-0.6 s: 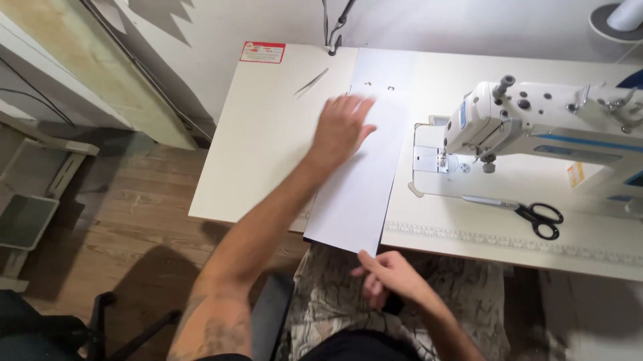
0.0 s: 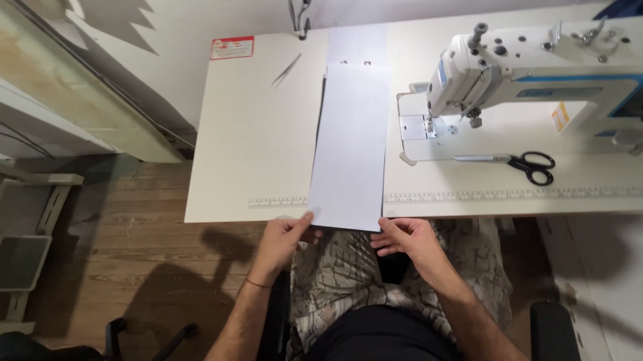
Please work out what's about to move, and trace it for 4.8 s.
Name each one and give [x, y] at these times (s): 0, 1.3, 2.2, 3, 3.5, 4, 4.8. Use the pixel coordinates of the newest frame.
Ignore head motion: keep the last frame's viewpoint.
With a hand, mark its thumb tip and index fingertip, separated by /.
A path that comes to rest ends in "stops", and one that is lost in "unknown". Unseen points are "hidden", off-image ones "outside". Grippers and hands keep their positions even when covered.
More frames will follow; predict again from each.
long white fabric panel with snaps: [353, 135] [361, 144] [358, 146] [380, 151] [400, 181] [397, 228] [327, 187]
left hand: [313, 211]/[318, 232] [332, 230]/[338, 244] [332, 231]/[335, 244] [358, 97]/[353, 79] [371, 169]/[361, 142] [356, 242]/[340, 208] [280, 109]/[262, 106]
right hand: [381, 219]/[376, 231] [396, 234]/[391, 240] [396, 235]/[391, 238] [435, 240]/[431, 246] [516, 281]/[521, 294] unknown

